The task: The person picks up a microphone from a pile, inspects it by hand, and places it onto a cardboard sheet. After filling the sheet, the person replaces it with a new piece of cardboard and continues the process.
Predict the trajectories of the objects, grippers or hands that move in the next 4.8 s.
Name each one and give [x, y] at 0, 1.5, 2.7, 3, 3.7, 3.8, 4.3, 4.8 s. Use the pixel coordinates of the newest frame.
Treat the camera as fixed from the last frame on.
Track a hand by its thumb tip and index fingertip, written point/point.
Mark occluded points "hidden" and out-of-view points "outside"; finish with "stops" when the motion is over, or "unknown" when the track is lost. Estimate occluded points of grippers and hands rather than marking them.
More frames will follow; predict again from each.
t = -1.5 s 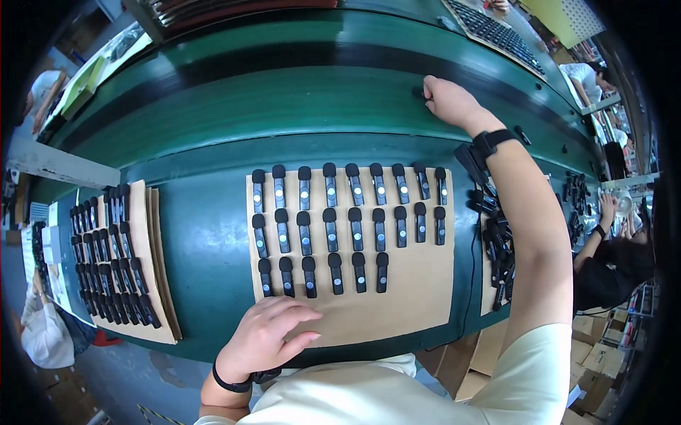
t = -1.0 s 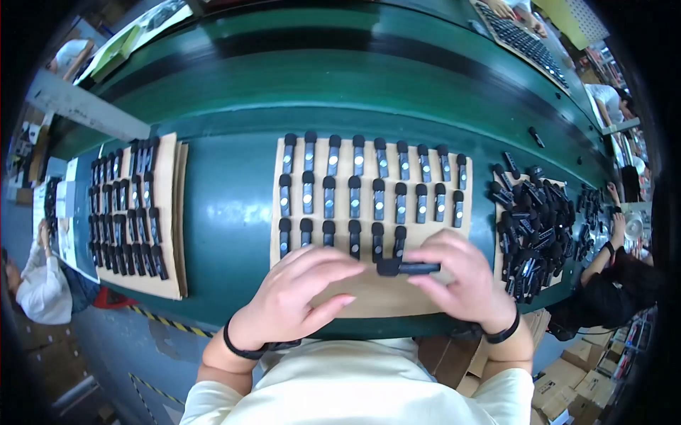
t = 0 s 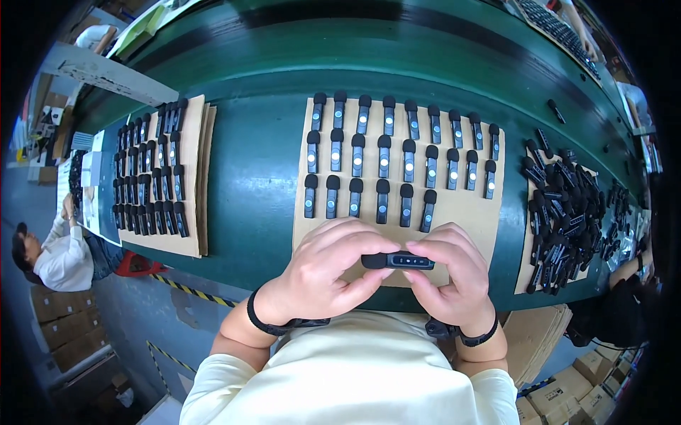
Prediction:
black clip-on microphone: [398, 260] [448, 223] [449, 212] stops
black clip-on microphone: [555, 110] [555, 110] [513, 88] [510, 127] [418, 267] [417, 269] [414, 264] [421, 263]
left hand: [385, 270]/[393, 246] [374, 282]/[376, 264] [370, 271]/[371, 256] [372, 267]/[375, 250] [398, 278]/[407, 249] [397, 277]/[408, 250] [399, 273]/[406, 246] [398, 268]/[405, 245]
right hand: [405, 268]/[412, 246] [448, 251]/[449, 244] [514, 98]/[516, 89] [506, 147]/[503, 128] [412, 273]/[422, 251] [413, 273]/[422, 253] [410, 270]/[422, 257] [409, 275]/[425, 259]

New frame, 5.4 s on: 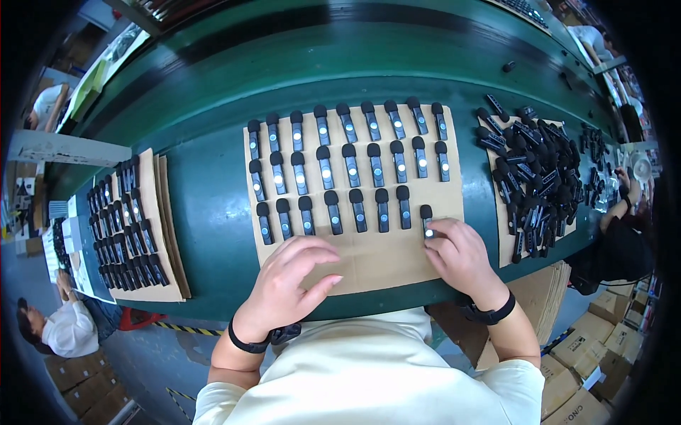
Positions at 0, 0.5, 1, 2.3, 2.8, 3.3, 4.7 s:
black clip-on microphone: [428, 223] [424, 202] stops
black clip-on microphone: [491, 146] [491, 146] [492, 147] [366, 271] [358, 270] [360, 269] [448, 207]
left hand: [337, 278]/[334, 259] [337, 278]/[334, 260] [335, 276]/[332, 257] [355, 286]/[353, 259] [351, 283]/[349, 257] [351, 280]/[352, 256] unknown
right hand: [434, 246]/[435, 240] [434, 228]/[433, 219] [495, 155]/[496, 142] [378, 283]/[372, 257] [365, 279]/[363, 257] [365, 275]/[367, 254] [454, 232]/[456, 226]

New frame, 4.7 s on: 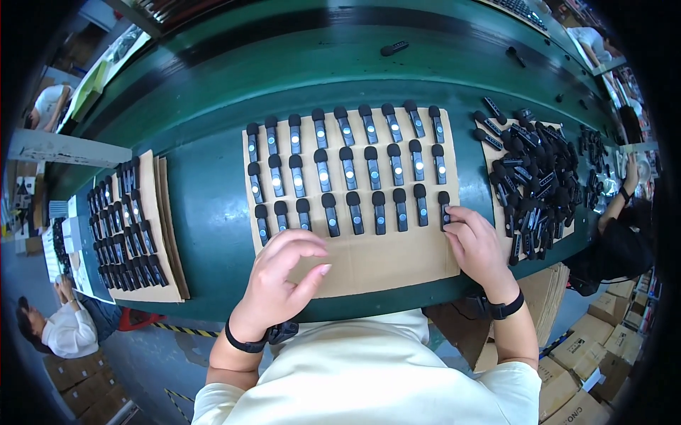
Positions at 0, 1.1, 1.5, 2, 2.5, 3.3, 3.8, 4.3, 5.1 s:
black clip-on microphone: [395, 48] [395, 48] [345, 41] [334, 44] [390, 152] [338, 287] [335, 286] [329, 287] [274, 275]
black clip-on microphone: [516, 56] [516, 56] [492, 36] [479, 35] [474, 134] [388, 299] [386, 292] [356, 287] [361, 268]
right hand: [451, 234]/[453, 229] [514, 57]/[514, 47] [485, 48]/[493, 37] [485, 49]/[485, 42] [441, 158]/[425, 110] [369, 281]/[373, 267] [369, 285]/[379, 264] [360, 280]/[361, 270] [382, 267]/[385, 253]

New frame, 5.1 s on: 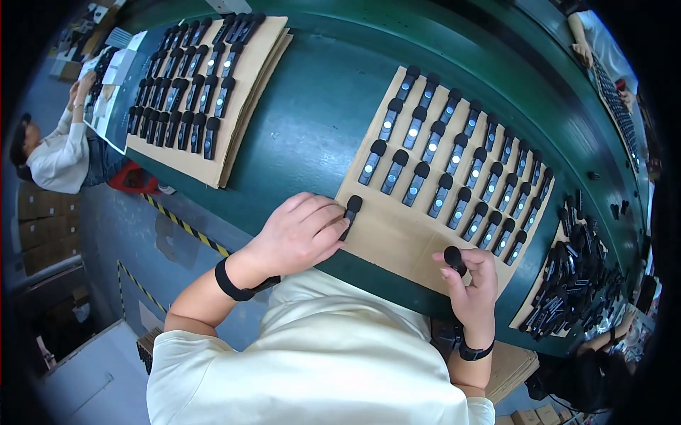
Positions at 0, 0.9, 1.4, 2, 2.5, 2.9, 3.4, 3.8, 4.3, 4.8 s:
black clip-on microphone: [349, 217] [360, 193] [360, 193] [355, 201] [352, 207] [362, 203] stops
black clip-on microphone: [455, 261] [426, 257] [428, 260] [419, 245] [373, 225] [378, 213] stops
black clip-on microphone: [594, 175] [594, 175] [594, 175] [594, 175] [594, 175] [594, 175] [594, 175] [559, 107] [506, 229] [449, 268]
left hand: [333, 237]/[347, 220] [405, 270]/[420, 241] [410, 265]/[424, 244] [390, 251]/[395, 231] [338, 226]/[339, 210] [339, 218]/[342, 201] [325, 186]/[327, 171] [328, 189]/[332, 176] [412, 240]/[432, 207] [416, 272]/[430, 248]
right hand: [443, 269]/[456, 258] [416, 262]/[428, 246] [424, 266]/[437, 250] [417, 258]/[436, 243] [372, 252]/[371, 243] [376, 248]/[377, 232] [560, 156]/[563, 139] [555, 125]/[556, 115] [484, 255]/[498, 224] [435, 281]/[454, 256]

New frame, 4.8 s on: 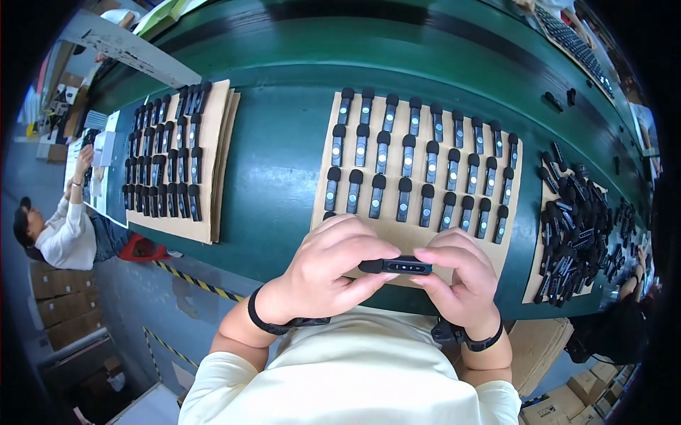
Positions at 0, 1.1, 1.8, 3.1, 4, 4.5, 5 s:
black clip-on microphone: [396, 266] [371, 243] [378, 226] stops
black clip-on microphone: [553, 102] [553, 102] [553, 102] [497, 69] [408, 254] [405, 261] [402, 263]
black clip-on microphone: [571, 97] [571, 97] [571, 97] [507, 65] [476, 250] [465, 269] [463, 279]
left hand: [388, 277]/[391, 252] [328, 243]/[324, 230] [320, 227]/[317, 217] [334, 207]/[331, 192] [386, 264]/[392, 243] [393, 272]/[399, 246] [393, 272]/[399, 250]
right hand: [408, 280]/[417, 253] [384, 272]/[378, 260] [469, 222]/[468, 201] [509, 89]/[508, 79] [448, 259]/[456, 232] [411, 273]/[423, 250] [417, 269]/[420, 254]

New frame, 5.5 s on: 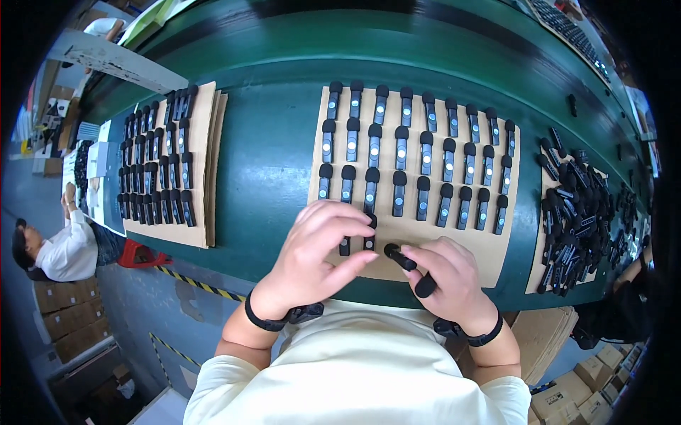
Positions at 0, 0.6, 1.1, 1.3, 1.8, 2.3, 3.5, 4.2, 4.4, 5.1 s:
black clip-on microphone: [400, 256] [397, 236] stops
black clip-on microphone: [427, 285] [403, 273] [405, 264] [407, 262] [404, 265] [412, 259] [423, 239] stops
black clip-on microphone: [572, 105] [572, 105] [572, 105] [572, 105] [572, 105] [572, 105] [572, 105] [523, 63] [550, 93] [427, 260]
left hand: [371, 256]/[369, 236] [350, 246]/[350, 228] [391, 277]/[394, 251] [393, 275]/[395, 248] [390, 274]/[396, 250] [388, 268]/[389, 249] [343, 236]/[340, 223] [317, 224]/[319, 214] [325, 229]/[326, 218] [398, 275]/[406, 244]
right hand: [408, 268]/[405, 250] [400, 270]/[399, 252] [407, 270]/[408, 253] [406, 272]/[413, 250] [403, 272]/[413, 252] [418, 270]/[427, 257] [533, 147]/[533, 123] [510, 81]/[516, 72] [507, 124]/[515, 111] [412, 268]/[425, 249]

